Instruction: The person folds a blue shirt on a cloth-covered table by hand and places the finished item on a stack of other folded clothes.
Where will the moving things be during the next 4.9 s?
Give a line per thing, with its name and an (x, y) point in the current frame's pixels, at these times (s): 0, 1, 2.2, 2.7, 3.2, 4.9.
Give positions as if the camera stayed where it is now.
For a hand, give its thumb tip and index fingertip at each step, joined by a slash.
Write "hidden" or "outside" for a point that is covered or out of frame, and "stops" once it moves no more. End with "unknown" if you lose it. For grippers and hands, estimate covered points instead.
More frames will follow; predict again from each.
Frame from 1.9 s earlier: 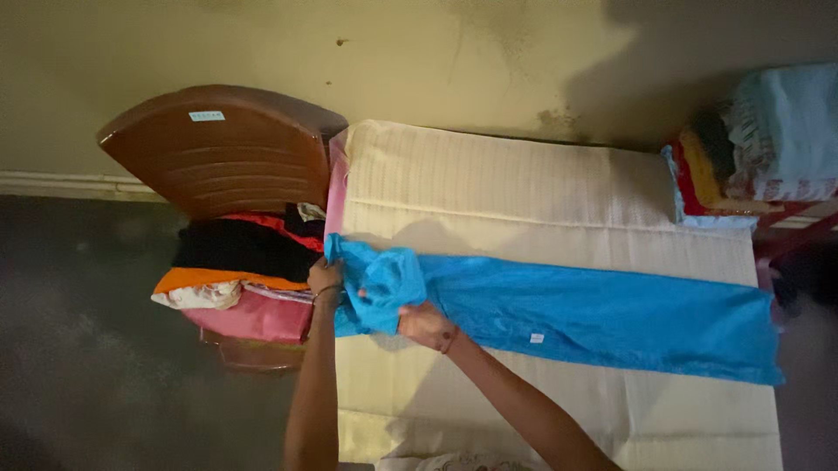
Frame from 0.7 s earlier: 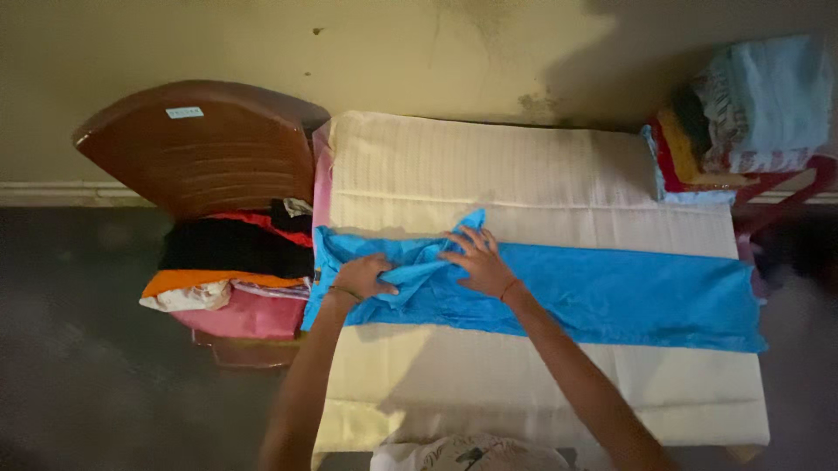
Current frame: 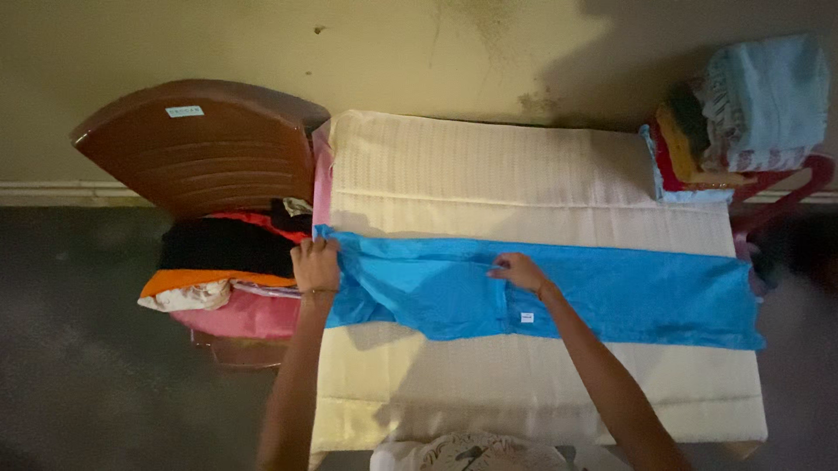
blue shirt: (537, 292) (535, 286) (541, 288) (508, 286) (500, 289) (672, 253)
left hand: (331, 251)/(333, 249) (360, 262)/(332, 250) (417, 279)/(379, 264) (536, 297)/(501, 275) (603, 333)/(583, 295) (625, 309)/(635, 277)
right hand: (486, 272)/(493, 266) (505, 261)/(511, 256) (525, 289)/(551, 266) (622, 293)/(647, 275) (660, 308)/(690, 291) (620, 348)/(615, 343)

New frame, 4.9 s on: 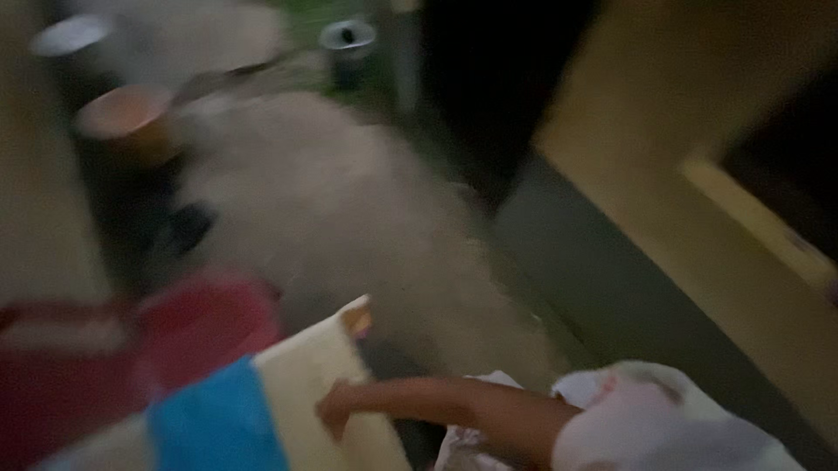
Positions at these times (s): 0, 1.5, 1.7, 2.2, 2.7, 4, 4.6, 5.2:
blue shirt: (209, 425) outside outside outside outside outside outside outside
left hand: (292, 445)/(250, 449) (304, 457)/outside (298, 438)/(250, 459) outside/(248, 470) outside outside outside outside
right hand: (336, 449)/(333, 433) (226, 384)/(213, 350) (241, 362)/(245, 335) (251, 452)/(233, 455) outside/(221, 470) outside outside outside

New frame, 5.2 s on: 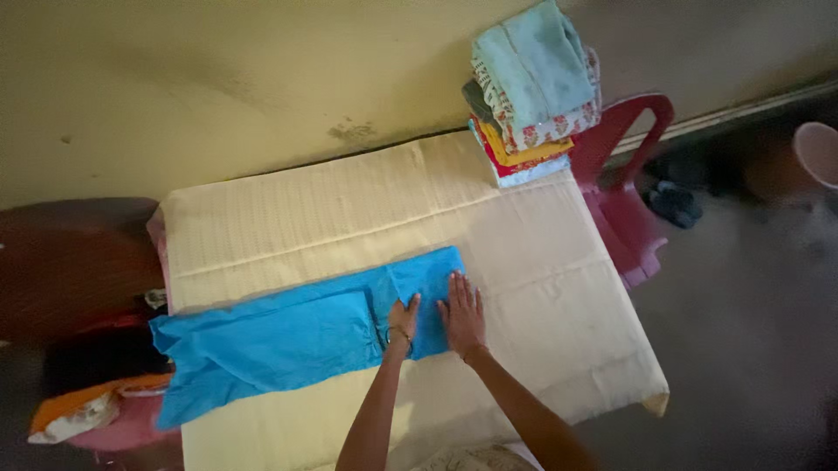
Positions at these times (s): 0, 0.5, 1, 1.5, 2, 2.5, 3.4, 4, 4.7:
blue shirt: (314, 334) (312, 332) (317, 329) (321, 332) (319, 332) (322, 321) (373, 316) (373, 320) (368, 325)
left hand: (422, 289)/(416, 288) (425, 290)/(422, 305) (437, 303)/(420, 276) (441, 295)/(418, 270) (436, 290)/(414, 264) (433, 316)/(415, 285) (466, 353)/(456, 310) (481, 345)/(467, 299) (479, 347)/(464, 303)
right hand: (439, 301)/(454, 274) (449, 289)/(462, 262) (444, 304)/(457, 276) (435, 263)/(452, 239) (451, 308)/(472, 282) (469, 282)/(476, 283) (456, 291)/(460, 266) (481, 259)/(494, 235) (470, 338)/(470, 309)

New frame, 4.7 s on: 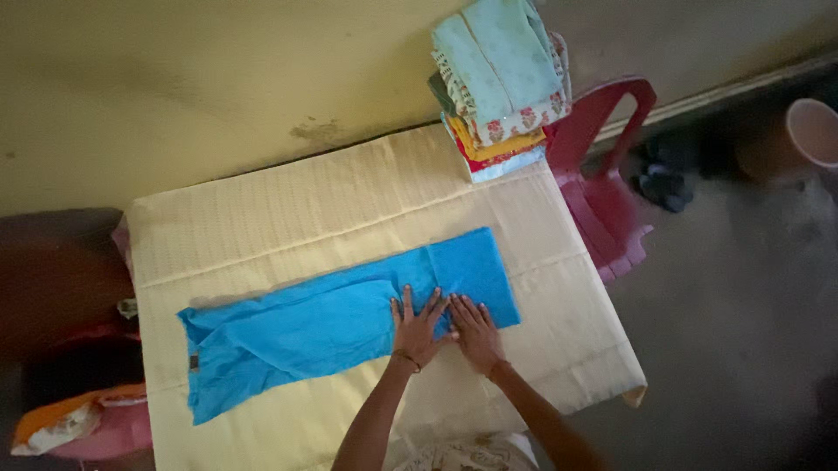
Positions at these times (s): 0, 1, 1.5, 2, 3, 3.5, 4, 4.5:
blue shirt: (347, 321) (346, 315) (342, 312) (310, 309) (312, 316) stops
left hand: (459, 339)/(444, 295) (459, 348)/(451, 303) (450, 334)/(438, 292) (364, 286)/(371, 285) (401, 299)/(370, 273) (399, 287)/(365, 259) (413, 322)/(380, 291) (414, 308)/(384, 281)
right hand: (451, 329)/(451, 300) (464, 244)/(477, 219) (488, 277)/(514, 257) (371, 309)/(377, 284) (381, 270)/(384, 243) (419, 314)/(429, 284) (419, 310)/(433, 280) (398, 276)/(403, 248)

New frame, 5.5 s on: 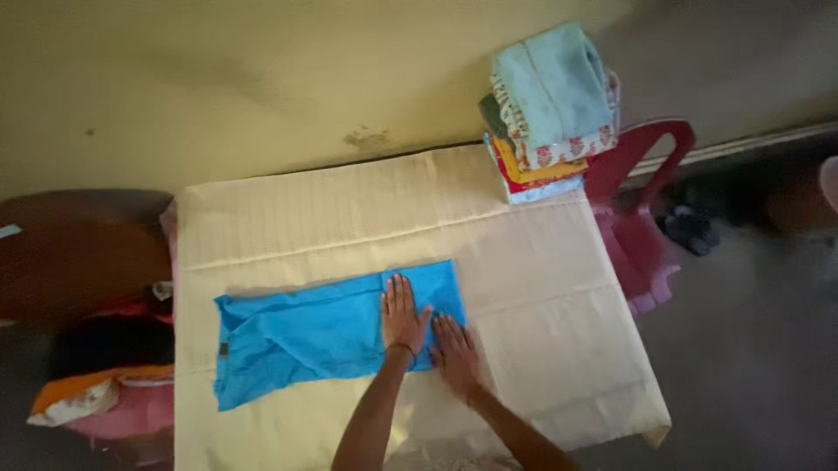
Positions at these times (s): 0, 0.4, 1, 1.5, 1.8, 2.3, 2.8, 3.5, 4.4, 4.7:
blue shirt: (340, 328) (344, 324) (341, 331) (339, 330) (346, 328) (348, 326) (356, 337) (403, 315) (368, 325) (372, 326)
left hand: (431, 305)/(403, 278) (442, 360)/(414, 325) (437, 320)/(408, 289) (433, 319)/(404, 291) (434, 325)/(408, 295) (446, 349)/(411, 316) (446, 314)/(413, 290) (459, 315)/(457, 299) (411, 292)/(404, 294) (436, 329)/(416, 297)
right hand: (432, 348)/(438, 318) (418, 295)/(426, 267) (433, 330)/(437, 303) (425, 346)/(422, 314) (422, 323)/(422, 296) (434, 278)/(446, 253) (471, 337)/(493, 319) (493, 298)/(504, 298) (416, 334)/(429, 301) (424, 321)/(436, 289)

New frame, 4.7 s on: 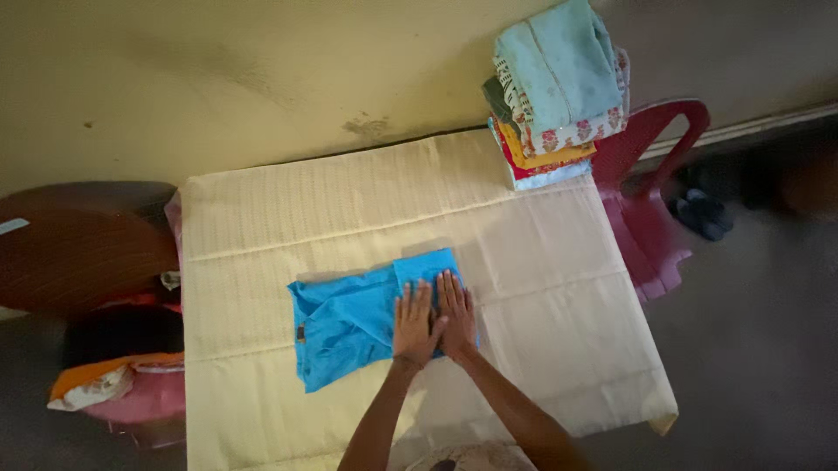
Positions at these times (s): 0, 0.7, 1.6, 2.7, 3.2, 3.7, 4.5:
blue shirt: (380, 314) (378, 314) (390, 301) (415, 296) (415, 308) stops
left hand: (443, 316)/(423, 285) (454, 326)/(420, 291) (441, 310)/(419, 291) (459, 274)/(435, 273) (439, 289)/(422, 284) (464, 310)/(436, 279) (457, 304)/(430, 272)
right hand: (431, 309)/(442, 277) (435, 274)/(454, 250) (448, 291)/(459, 285) (487, 282)/(496, 266) (461, 307)/(475, 277) (443, 286)/(440, 261) (474, 292)/(495, 268)

